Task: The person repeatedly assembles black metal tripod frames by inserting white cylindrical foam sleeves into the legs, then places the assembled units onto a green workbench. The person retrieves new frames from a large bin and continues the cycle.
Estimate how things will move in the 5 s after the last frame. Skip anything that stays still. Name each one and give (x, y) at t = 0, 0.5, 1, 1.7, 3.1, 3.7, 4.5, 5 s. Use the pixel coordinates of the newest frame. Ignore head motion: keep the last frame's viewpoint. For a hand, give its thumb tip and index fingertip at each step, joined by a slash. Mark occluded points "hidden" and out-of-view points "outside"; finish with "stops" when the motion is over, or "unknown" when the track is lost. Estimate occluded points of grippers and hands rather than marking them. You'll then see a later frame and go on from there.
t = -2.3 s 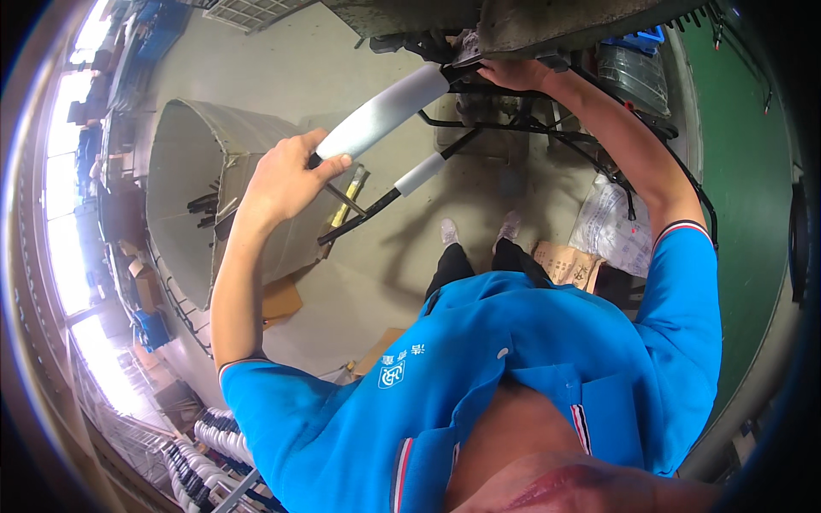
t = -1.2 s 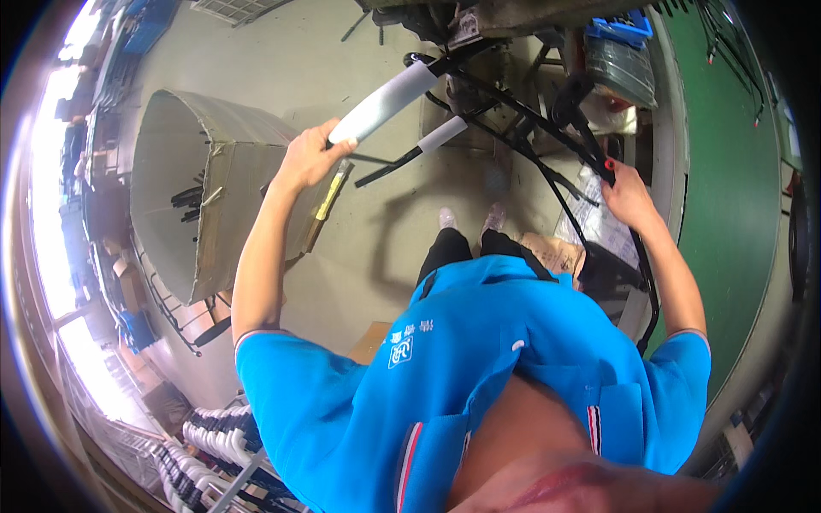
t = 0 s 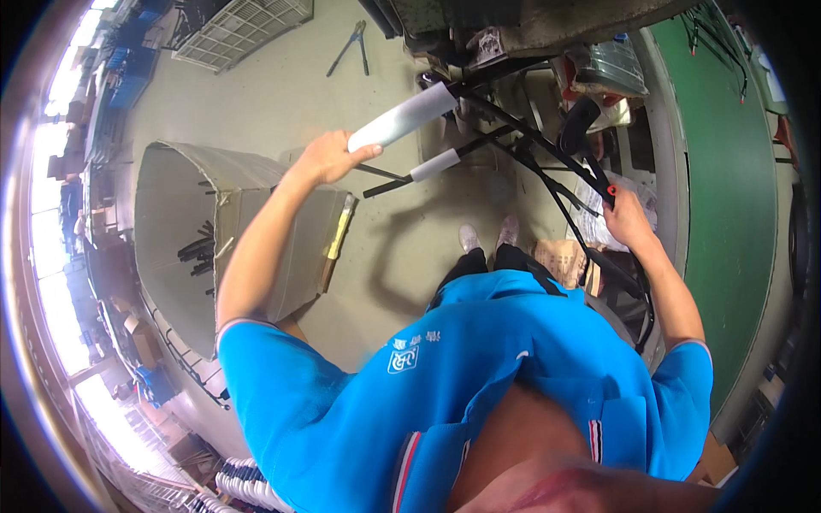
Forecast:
black folding frame with foam-sleeved legs: (503, 139) (509, 143) (512, 139) (509, 142) (412, 323) (361, 402) (447, 266) (445, 245)
left hand: (379, 150)/(353, 153) (382, 143)/(363, 128) (383, 142)/(365, 136) (381, 138)/(364, 128) (315, 342)/(301, 329) (325, 412)/(320, 401) (400, 341)/(395, 328) (407, 326)/(393, 308)
right hand: (613, 205)/(611, 186) (615, 200)/(611, 184) (616, 201)/(614, 187) (619, 198)/(617, 181) (476, 318)/(457, 301) (526, 272)/(523, 197) (519, 134)/(513, 126) (429, 31)/(435, 33)

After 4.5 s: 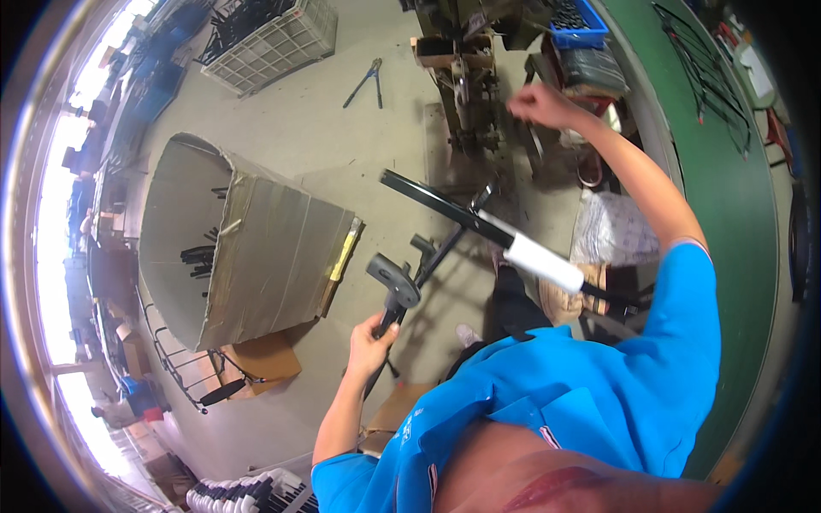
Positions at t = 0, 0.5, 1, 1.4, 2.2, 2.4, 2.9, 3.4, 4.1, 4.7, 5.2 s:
black folding frame with foam-sleeved legs: (449, 250) (448, 227) (429, 211) (433, 202) (424, 215) (429, 205) (428, 197) (431, 188) (414, 129) (429, 129) (404, 145)
left hand: (397, 329)/(392, 317) (406, 302)/(392, 286) (382, 291)/(378, 275) (365, 278)/(366, 256) (368, 288)/(372, 258) (373, 282)/(379, 249) (363, 265)/(370, 239) (349, 249)/(362, 228) (364, 171)/(366, 164) (369, 186)/(366, 189) (350, 203)/(349, 197)
right hand: (512, 114)/(507, 111) (437, 51)/(442, 53) (460, 39)/(459, 45) (475, 65)/(472, 67) (453, 51)/(453, 46) (448, 46)/(449, 41) (474, 63)/(482, 72) (462, 69)/(462, 69) (497, 127)/(490, 98) (502, 130)/(484, 104) (553, 16)/(547, 8)

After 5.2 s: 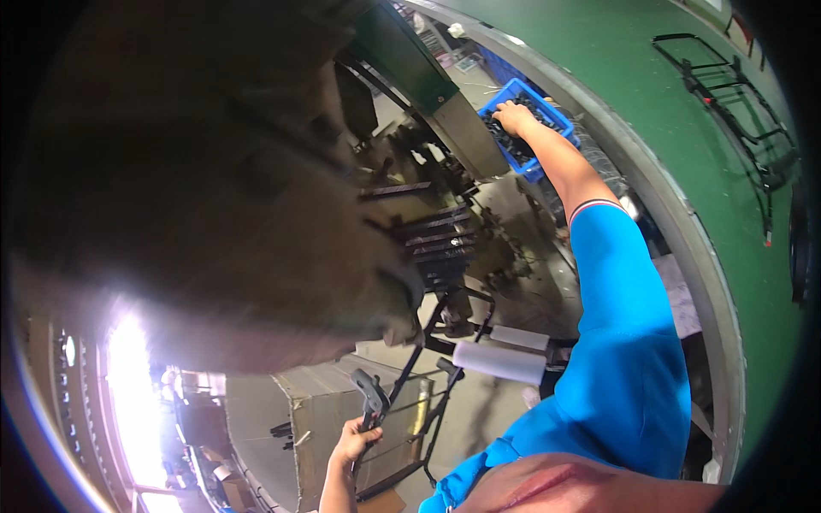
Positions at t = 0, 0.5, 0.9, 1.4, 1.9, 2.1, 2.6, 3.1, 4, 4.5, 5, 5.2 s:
black folding frame with foam-sleeved legs: (417, 366) (429, 374) (430, 371) (433, 366) (427, 366) (427, 365) (416, 373) (418, 369) (411, 362) stops
left hand: (383, 432)/(383, 426) (388, 437)/(386, 429) (396, 428)/(396, 415) (396, 418)/(400, 408) (394, 420)/(398, 410) (394, 421)/(399, 409) (394, 421)/(399, 407) (392, 415)/(396, 408) (384, 412)/(388, 400) (387, 410)/(389, 403) (388, 407)/(381, 416) (390, 406)/(384, 415)
right hand: (508, 128)/(498, 120) (524, 134)/(525, 135) (490, 241)/(496, 240) (430, 313)/(426, 308) (440, 294)/(446, 296) (435, 291)/(436, 293) (421, 308)/(410, 304) (465, 343)/(433, 299) (444, 318)/(429, 295) (448, 312)/(432, 303) stops

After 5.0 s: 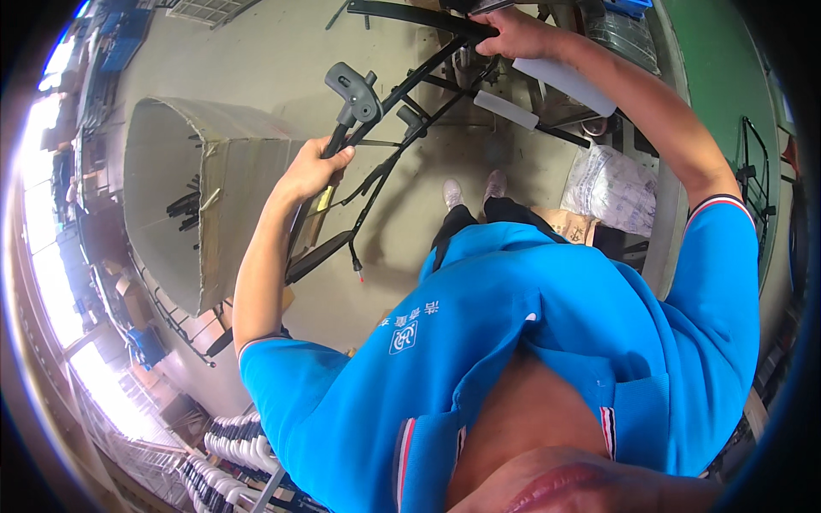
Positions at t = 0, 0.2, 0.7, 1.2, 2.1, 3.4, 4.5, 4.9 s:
black folding frame with foam-sleeved legs: (410, 100) (409, 99) (416, 100) (419, 92) (407, 90) (668, 487) hidden hidden
left hand: (355, 151)/(342, 164) (355, 152)/(343, 165) (361, 154)/(349, 167) (358, 150)/(345, 165) (337, 151)/(335, 148) (625, 510)/(634, 512) outside outside/(371, 0)
right hand: (477, 50)/(466, 38) (473, 57)/(463, 43) (521, 94)/(520, 35) (530, 87)/(535, 56) (548, 54)/(530, 22) outside outside outside

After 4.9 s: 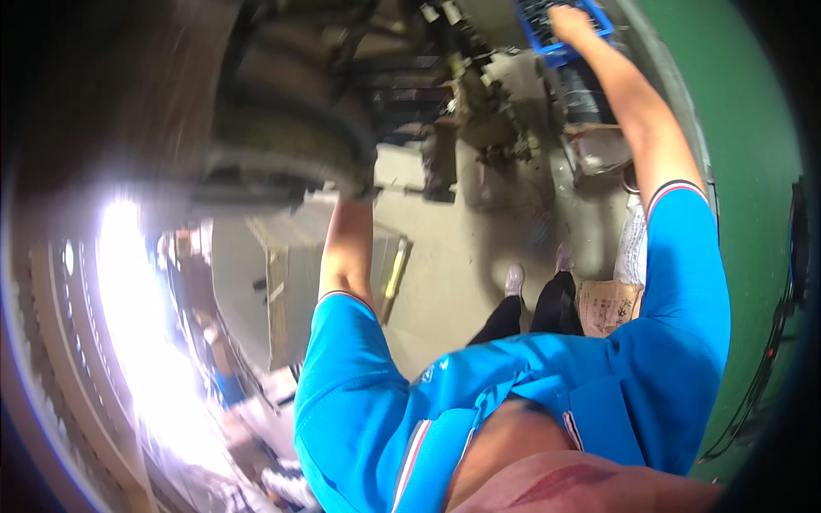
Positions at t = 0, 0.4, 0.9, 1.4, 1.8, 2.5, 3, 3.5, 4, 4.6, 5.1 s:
black folding frame with red button: (770, 359) (770, 359) hidden (765, 367) (689, 392) (500, 245) (517, 218) (522, 202) (559, 190) stops
black H-shaped tube leg frame: hidden hidden hidden hidden hidden hidden hidden hidden hidden (304, 243) (233, 314)
left hand: (361, 133)/(364, 132) (380, 177)/(386, 173) (367, 176)/(373, 169) (343, 167)/(350, 159) (385, 244)/(367, 203) (367, 134)/(380, 148) (383, 147)/(393, 157) (419, 142)/(422, 140) (255, 291)/(257, 291) (312, 242)/(312, 247) (229, 302)/(231, 307)
right hand: (553, 27)/(552, 21) (591, 58)/(594, 52) (773, 350)/(771, 354) (747, 386)/(746, 390) (697, 489)/(705, 471) (589, 249)/(588, 267) (591, 222)/(592, 240) (451, 150)/(447, 141) (464, 128)/(472, 119) (528, 128)/(550, 121) (508, 124)/(527, 109)

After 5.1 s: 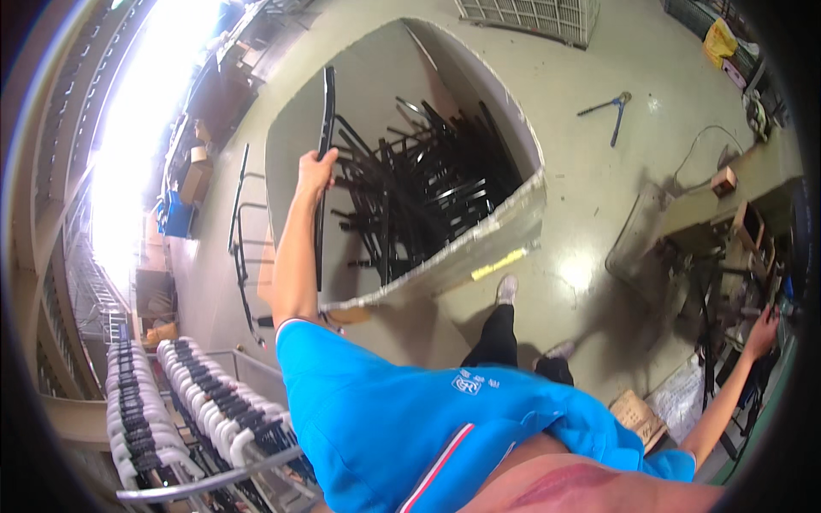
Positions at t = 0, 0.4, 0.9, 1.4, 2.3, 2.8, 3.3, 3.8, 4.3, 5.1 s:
black H-shaped tube leg frame: (327, 173) (366, 162) (420, 209) outside (556, 484) (578, 504) (582, 501) (617, 475) (639, 496) (655, 423)
white foam sleeve: hidden hidden hidden hidden outside outside outside (643, 457) (659, 482) (675, 409)
white foam sleeve: hidden hidden hidden hidden hidden outside outside (621, 496) outside (652, 439)
left hand: (336, 150)/(330, 160) (356, 123)/(331, 142) (394, 133)/(383, 131) (97, 64)/(122, 20) (583, 486)/(595, 483) (578, 503)/(593, 495) (579, 488)/(590, 482) (612, 457)/(625, 439) (625, 510)/(644, 470) (653, 416)/(661, 388)
right hand: (771, 307)/(776, 308) (769, 296)/(780, 302) (666, 273)/(670, 257) (536, 160)/(591, 117) outside outside outside outside/(628, 509) unknown

